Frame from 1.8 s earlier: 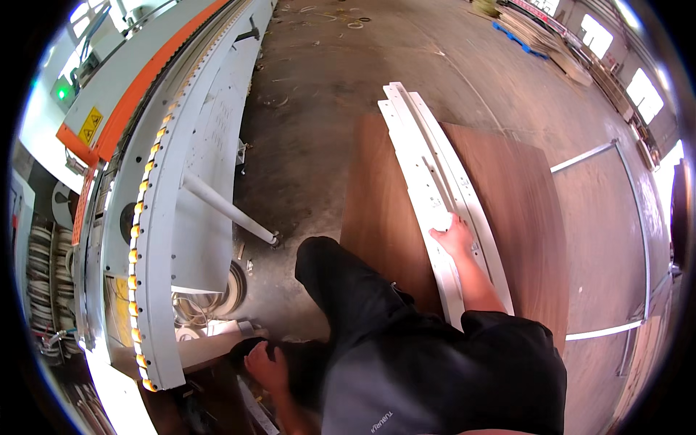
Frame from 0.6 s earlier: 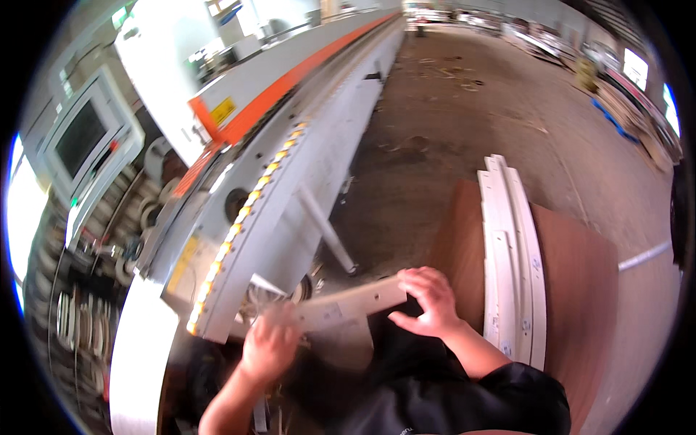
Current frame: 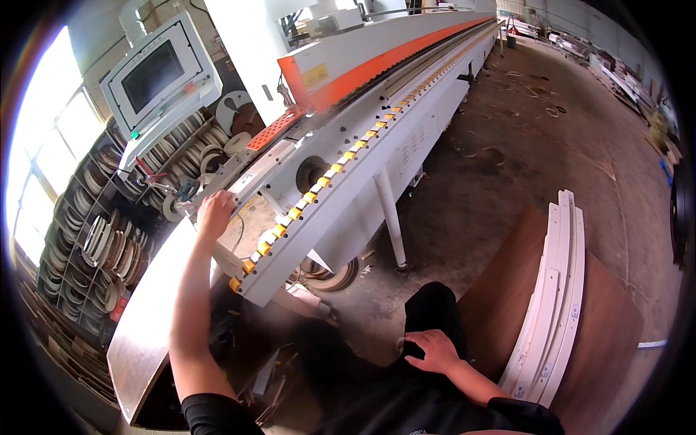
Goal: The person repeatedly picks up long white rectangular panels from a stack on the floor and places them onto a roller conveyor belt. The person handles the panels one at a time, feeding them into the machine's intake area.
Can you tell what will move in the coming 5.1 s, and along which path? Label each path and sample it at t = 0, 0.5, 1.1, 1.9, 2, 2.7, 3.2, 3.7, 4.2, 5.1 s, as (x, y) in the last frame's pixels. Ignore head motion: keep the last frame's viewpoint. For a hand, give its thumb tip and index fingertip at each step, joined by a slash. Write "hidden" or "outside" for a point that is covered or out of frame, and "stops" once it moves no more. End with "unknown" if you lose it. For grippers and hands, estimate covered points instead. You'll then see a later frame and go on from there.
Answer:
short white panel: (249, 181) (250, 167) (279, 140) hidden hidden hidden hidden hidden hidden hidden
medium-length white panel: (541, 327) (541, 327) (541, 327) (541, 327) (541, 327) (547, 325) (549, 269) (515, 279) (432, 326) (239, 195)
left hand: (234, 205)/(230, 200) (233, 204)/(229, 194) (280, 172)/(265, 161) (303, 206)/(306, 179) (303, 205)/(305, 178) (308, 207)/(310, 177) (312, 206)/(315, 177) (378, 281)/(399, 278) (355, 291)/(362, 285) (214, 227)/(213, 216)
right hand: (408, 357)/(409, 338) (409, 350)/(410, 336) (406, 349)/(409, 337) (439, 334)/(442, 323) (452, 330)/(456, 320) (538, 350)/(557, 341) (528, 324)/(545, 308) (532, 318)/(486, 306) (491, 319)/(441, 345) (426, 338)/(426, 334)

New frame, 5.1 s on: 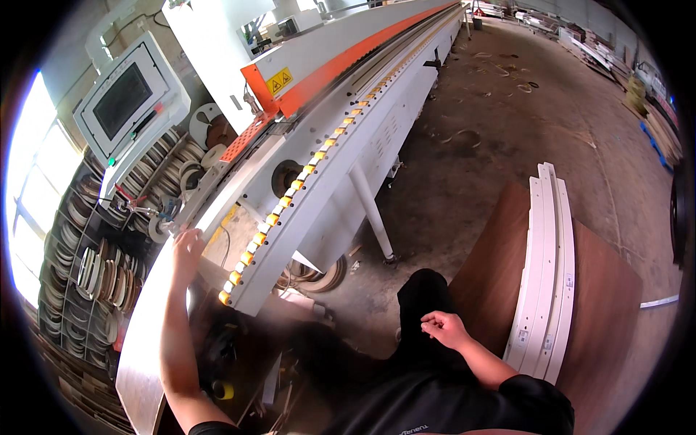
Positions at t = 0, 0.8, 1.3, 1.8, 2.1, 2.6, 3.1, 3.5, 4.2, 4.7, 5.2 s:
medium-length white panel: (221, 207) (223, 183) (233, 173) (239, 163) (244, 157) (264, 142) hidden hidden hidden hidden hidden
long white panel: (550, 272) (550, 272) (550, 272) (550, 272) (550, 272) (550, 272) (550, 272) (550, 272) (549, 304) (558, 293) (665, 212)
left hand: (200, 242)/(199, 231) (201, 223)/(198, 223) (202, 214)/(202, 215) (214, 199)/(213, 196) (219, 195)/(217, 195) (213, 199)/(212, 203) (208, 201)/(208, 204) (207, 202)/(206, 207) (207, 204)/(206, 208) (211, 204)/(210, 210) (214, 205)/(212, 208)
right hand: (423, 326)/(423, 322) (423, 322)/(426, 318) (418, 324)/(421, 321) (421, 321)/(425, 318) (422, 321)/(426, 319) (421, 319)/(426, 317) (484, 330)/(500, 312) (503, 363)/(527, 340) (519, 352)/(542, 339) (550, 324)/(571, 314) (645, 250)/(667, 256)

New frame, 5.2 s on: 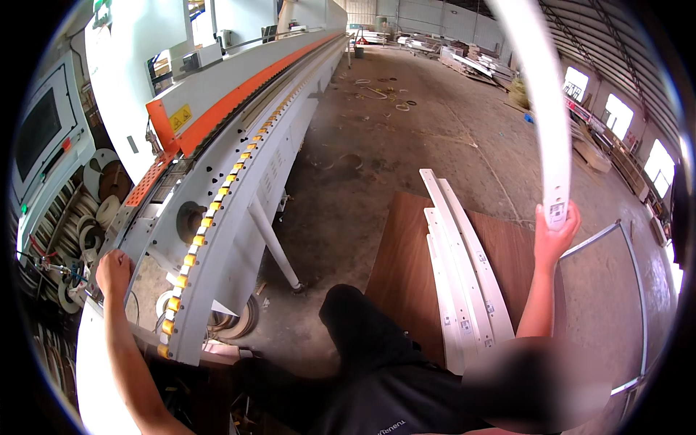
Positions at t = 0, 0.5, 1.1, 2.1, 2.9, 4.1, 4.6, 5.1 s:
long white panel: (555, 174) (540, 233) (318, 274) (223, 320) (104, 294) (114, 262) (115, 260) (117, 266)
left hand: (124, 257)/(122, 261) (126, 258)/(125, 259) (330, 328)/(338, 301) (211, 356)/(202, 329) (120, 289)/(116, 280) (137, 229)/(132, 227) (121, 263)/(103, 256) (115, 282)/(91, 285)
right hand: (542, 207)/(567, 203) (527, 228)/(543, 216) (401, 326)/(422, 271) (293, 329)/(273, 300) (339, 331)/(336, 303) (340, 324)/(338, 303) (342, 322)/(341, 302) (346, 321)/(342, 301)

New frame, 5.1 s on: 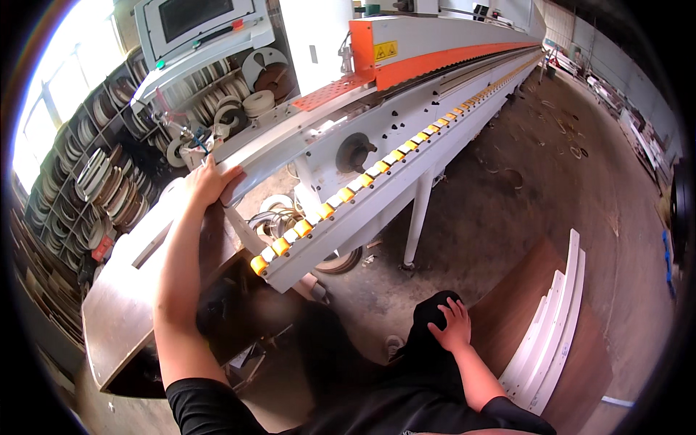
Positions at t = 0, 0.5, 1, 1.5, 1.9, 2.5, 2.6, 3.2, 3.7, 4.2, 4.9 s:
long white panel: (248, 153) (267, 142) (302, 120) (326, 104) (326, 104) hidden hidden hidden hidden hidden hidden
long white panel: (560, 321) (560, 321) (560, 321) (560, 321) (560, 321) (546, 363) (542, 369) (593, 367) hidden (620, 361) (460, 362)
left hand: (239, 168)/(209, 158) (237, 169)/(212, 158) (235, 167)/(212, 159) (227, 166)/(212, 161) (216, 167)/(211, 160) (205, 168)/(198, 157) (202, 167)/(196, 155) (214, 170)/(208, 156) (213, 171)/(208, 157) (214, 165)/(208, 146) (421, 347)/(478, 316)
right hand: (431, 325)/(441, 307) (431, 323)/(440, 306) (431, 323)/(441, 307) (430, 323)/(439, 306) (427, 324)/(437, 306) (520, 376)/(537, 378) (519, 382)/(536, 386) (583, 385)/(600, 379) unknown

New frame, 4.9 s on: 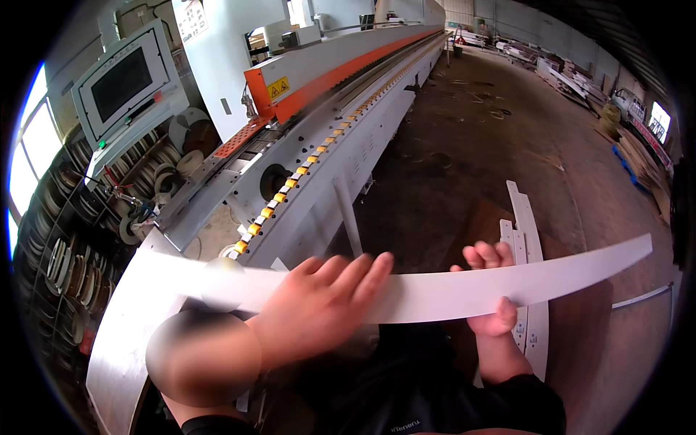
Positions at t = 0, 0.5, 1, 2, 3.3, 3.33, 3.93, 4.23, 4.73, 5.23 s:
long white panel: (375, 298) (329, 306) (263, 271) (165, 232) (181, 211) (182, 211) (172, 229) (180, 220) (182, 216) (192, 206)
left hand: (350, 304)/(377, 258) (260, 352)/(249, 302) (239, 307)/(237, 276) (187, 223)/(184, 224) (214, 183)/(202, 181) (213, 184)/(201, 182) (179, 228)/(158, 219) (184, 224)/(161, 220) (174, 225)/(162, 222) (178, 223)/(161, 219)
right hand: (505, 304)/(498, 239) (494, 223)/(470, 205) (363, 269)/(347, 248) (387, 308)/(389, 298) (387, 304)/(390, 297) stops

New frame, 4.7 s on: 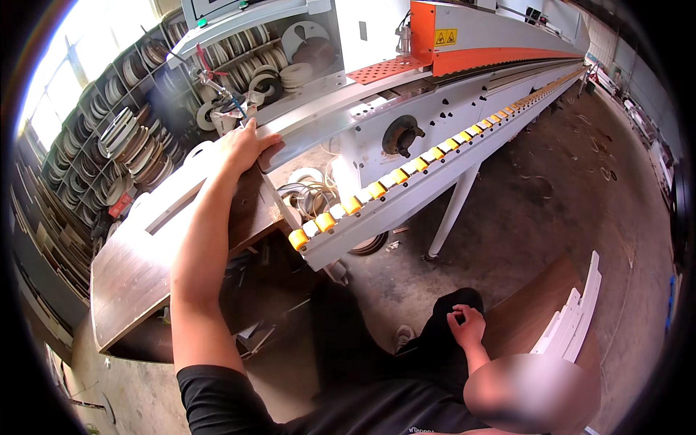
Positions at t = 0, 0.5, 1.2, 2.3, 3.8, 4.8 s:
long white panel: (277, 125) (293, 119) (333, 103) (381, 71) hidden hidden
long white panel: (581, 321) (581, 321) (581, 321) (581, 321) hidden (480, 313)
left hand: (265, 133)/(251, 124) (271, 133)/(252, 121) (277, 137)/(251, 121) (246, 128)/(241, 116) (251, 132)/(248, 118) (477, 352)/(510, 345)
right hand: (450, 315)/(456, 309) (451, 315)/(456, 309) (449, 315)/(454, 310) (508, 356)/(510, 357) unknown

